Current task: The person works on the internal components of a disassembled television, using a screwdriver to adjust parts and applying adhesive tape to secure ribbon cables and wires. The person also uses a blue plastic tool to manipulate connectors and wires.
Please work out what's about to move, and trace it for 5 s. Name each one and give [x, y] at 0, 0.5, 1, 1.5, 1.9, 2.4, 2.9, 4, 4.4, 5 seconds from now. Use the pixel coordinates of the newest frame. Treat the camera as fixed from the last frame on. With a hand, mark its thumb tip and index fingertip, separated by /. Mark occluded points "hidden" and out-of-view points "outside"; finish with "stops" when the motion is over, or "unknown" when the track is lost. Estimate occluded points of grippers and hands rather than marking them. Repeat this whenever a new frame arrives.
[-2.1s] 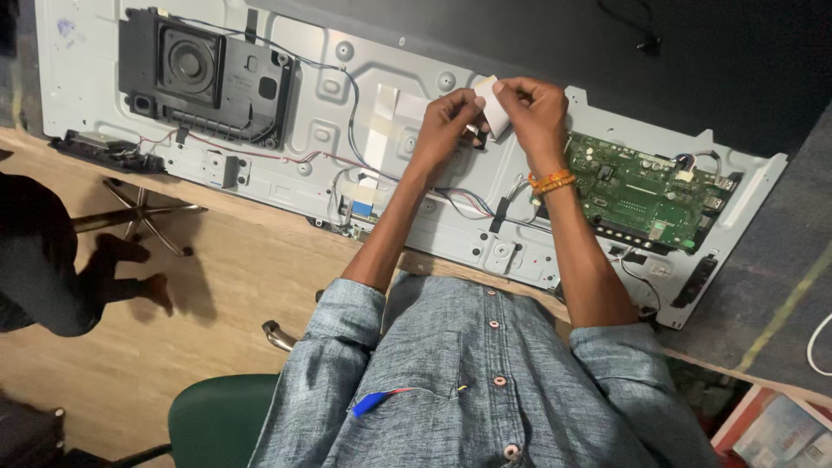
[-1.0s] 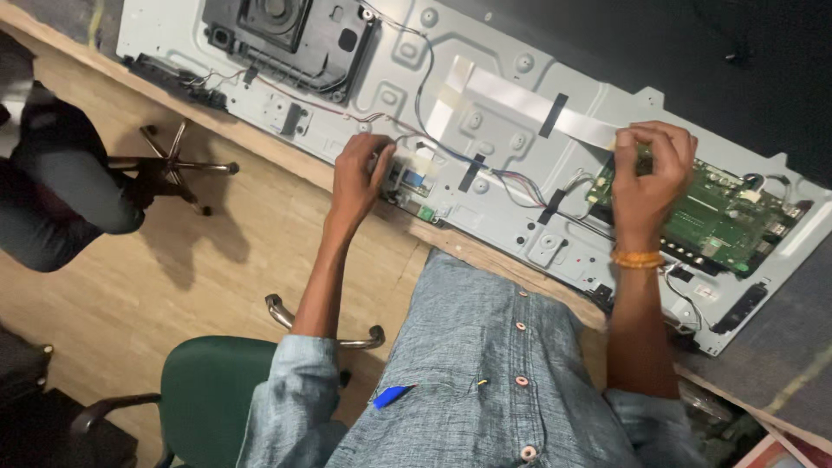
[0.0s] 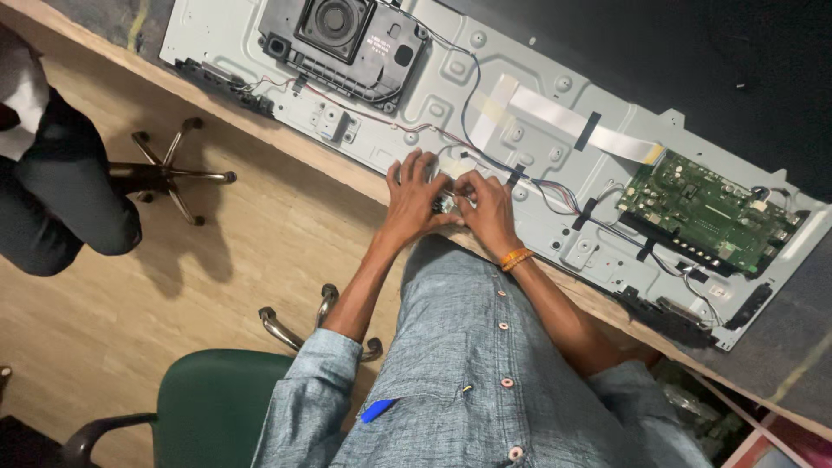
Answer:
white flat ribbon cable: [539, 105] [539, 105] [548, 100] [555, 100] [555, 103] [559, 104] [563, 106] [572, 107] stops
piece of beige masking tape: [469, 173] [469, 173] [469, 173] [469, 173] [469, 173] [469, 173] hidden hidden [488, 172] [491, 175]
left hand: [463, 223]/[447, 183] [456, 208]/[449, 167] [463, 190]/[447, 153] [441, 154]/[436, 123] [432, 160]/[434, 146] [433, 155]/[437, 145] [439, 164]/[439, 149] [463, 169]/[459, 158] [451, 175]/[456, 164] [462, 175]/[458, 171]
right hand: [456, 199]/[458, 188] [451, 186]/[454, 171] [464, 171]/[471, 163] [458, 167]/[462, 151] [448, 172]/[451, 147] [448, 174]/[449, 151] [457, 177]/[458, 156] [471, 183]/[469, 159] [473, 183]/[473, 163] [477, 185]/[479, 169]

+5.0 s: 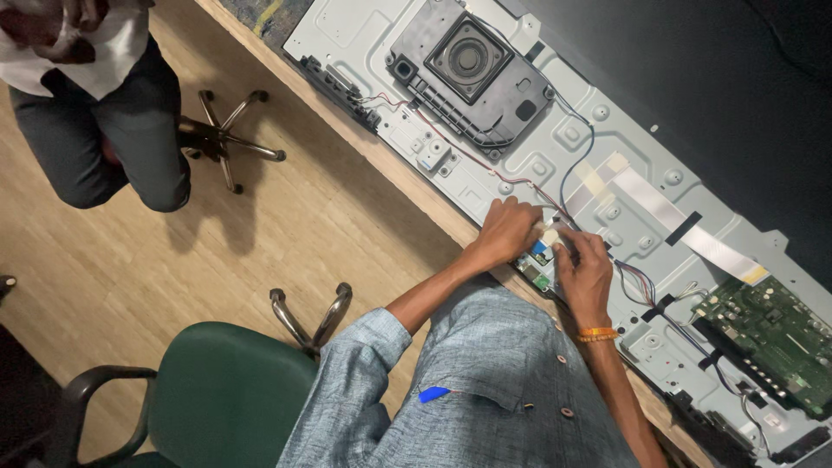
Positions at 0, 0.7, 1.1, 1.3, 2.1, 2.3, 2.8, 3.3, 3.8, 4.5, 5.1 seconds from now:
white flat ribbon cable: [643, 195] [652, 192] [651, 192] [652, 194] [651, 190] [651, 189] [652, 186] [650, 184] [649, 180] [654, 183] [659, 179]
piece of beige masking tape: [549, 235] [554, 239] [556, 238] [554, 238] [554, 235] [550, 231] [556, 229] [559, 232] [563, 227] [561, 224] [578, 224]
left hand: [540, 232]/[535, 226] [548, 233]/[544, 226] [552, 230]/[548, 226] [551, 230]/[547, 224] [551, 228]/[547, 222] [553, 225]/[547, 216] [557, 217]/[557, 207] [558, 223]/[560, 220] [553, 217]/[556, 214] [555, 210]/[555, 200] [559, 231]/[573, 221]
right hand: [555, 247]/[562, 231] [571, 245]/[575, 233] [573, 247]/[578, 234] [562, 254]/[574, 238] [566, 252]/[572, 229] [563, 254]/[567, 229] [555, 250]/[573, 218] [567, 241]/[574, 220] [577, 242]/[584, 209] [572, 239]/[572, 228] [575, 232]/[581, 213]

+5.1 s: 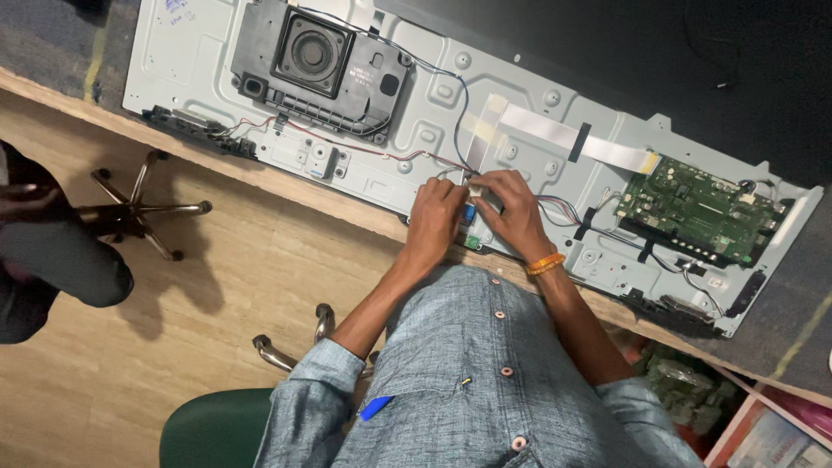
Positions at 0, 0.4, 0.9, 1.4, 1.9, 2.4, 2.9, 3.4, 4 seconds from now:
white flat ribbon cable: [528, 122] [529, 121] [528, 120] [529, 120] [530, 120] [532, 122] [533, 120] [515, 104] [530, 112]
piece of beige masking tape: [474, 191] [464, 195] [469, 197] [488, 203] [506, 210] [509, 218] stops
left hand: [458, 206]/[466, 192] [462, 210]/[450, 191] [460, 204]/[453, 195] [457, 204]/[448, 197] [460, 204]/[453, 195] [466, 183]/[460, 172] [456, 184]/[472, 162] [475, 169]/[476, 149] [470, 162]/[472, 159]
right hand: [474, 201]/[472, 181] [475, 197]/[472, 190] [484, 197]/[474, 192] [529, 177]/[540, 177] [504, 220]/[512, 203] [499, 161]/[496, 142] [481, 176]/[472, 155] [482, 156]/[470, 145] [488, 163]/[481, 145]

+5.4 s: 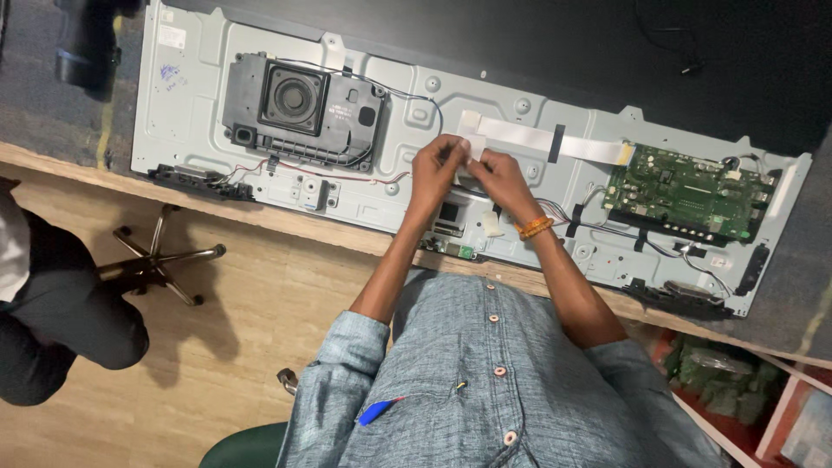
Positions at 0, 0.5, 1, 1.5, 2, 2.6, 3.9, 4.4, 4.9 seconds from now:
white flat ribbon cable: [504, 131] [503, 129] [503, 130] [520, 171] stops
green office chair: [250, 448] [250, 448] [250, 448] [250, 448] [250, 448] outside outside [439, 420] [389, 406]
left hand: [464, 144]/[467, 148] [466, 141]/[468, 151] [436, 185]/[442, 187] [410, 253]/[485, 224] outside outside outside/[284, 466] [318, 436]/[300, 436] [383, 273]/[384, 271]
right hand: [466, 161]/[477, 175] [467, 160]/[468, 174] [490, 216]/[467, 200] [478, 270]/[476, 258] [522, 376]/[502, 362] [561, 402]/[543, 392] [571, 460]/[578, 457] [579, 452]/[589, 448] [510, 329]/[513, 324]

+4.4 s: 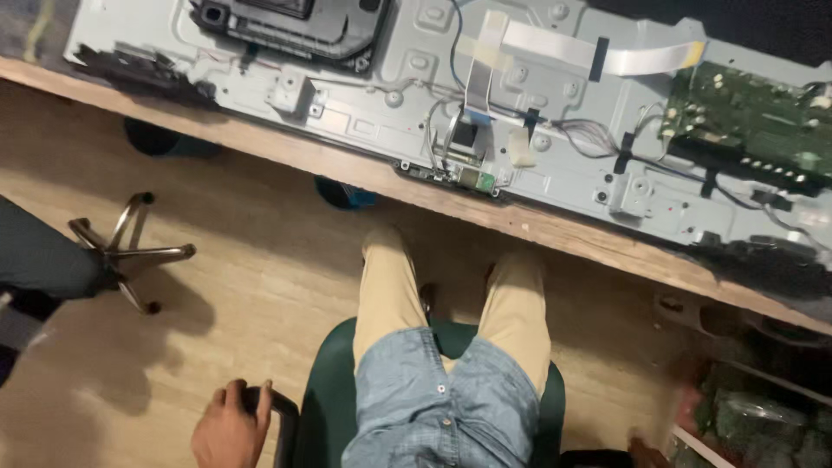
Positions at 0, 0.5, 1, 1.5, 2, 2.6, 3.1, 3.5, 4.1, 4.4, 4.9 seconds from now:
white flat ribbon cable: [536, 42] [536, 42] [536, 42] [536, 42] [529, 18] [529, 31] [524, 40] [529, 36] [516, 44] stops
green office chair: [435, 358] [378, 269] stops
left hand: [270, 390]/[245, 391] [377, 143]/[377, 155] [376, 153]/[381, 156] [390, 172]/[393, 204] [467, 63]/[471, 37] [491, 54]/[484, 61] [500, 69]/[493, 74] [498, 76]/[491, 80] [486, 79]/[474, 87] [484, 82]/[472, 89] [492, 84]/[478, 93]
right hand: [615, 431]/[626, 428] [540, 194]/[546, 180] [532, 164]/[538, 144] [536, 126]/[544, 101] [507, 79]/[504, 38] [512, 55]/[512, 56] [520, 75]/[519, 69] [539, 83]/[536, 87] [670, 53]/[708, 31] [586, 83]/[586, 47] [579, 78]/[582, 56]

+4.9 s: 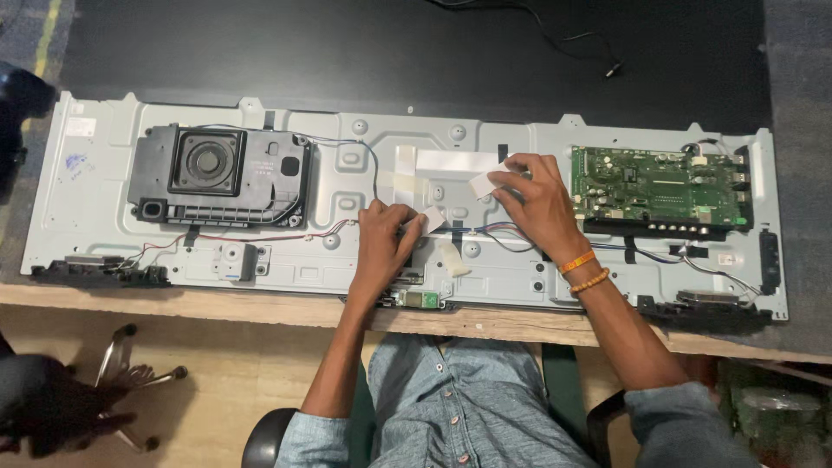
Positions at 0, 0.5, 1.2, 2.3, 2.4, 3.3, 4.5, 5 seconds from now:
white flat ribbon cable: [442, 160] [440, 161] [447, 157] [446, 156] [446, 157] [456, 143] stops
blue plastic pry tool: hidden hidden hidden hidden hidden outside outside [198, 277]
left hand: [424, 220]/[415, 226] [424, 221]/[417, 219] [409, 200]/[405, 188] [457, 188]/[456, 181] [453, 191]/[453, 182] [435, 193]/[431, 187] [434, 189]/[432, 196] [440, 195]/[429, 193]
right hand: [496, 195]/[494, 178] [494, 192]/[495, 174] [460, 282]/[459, 247] [463, 233]/[467, 210] [458, 235]/[465, 209] [453, 189]/[446, 179] outside [226, 284]/[199, 252]

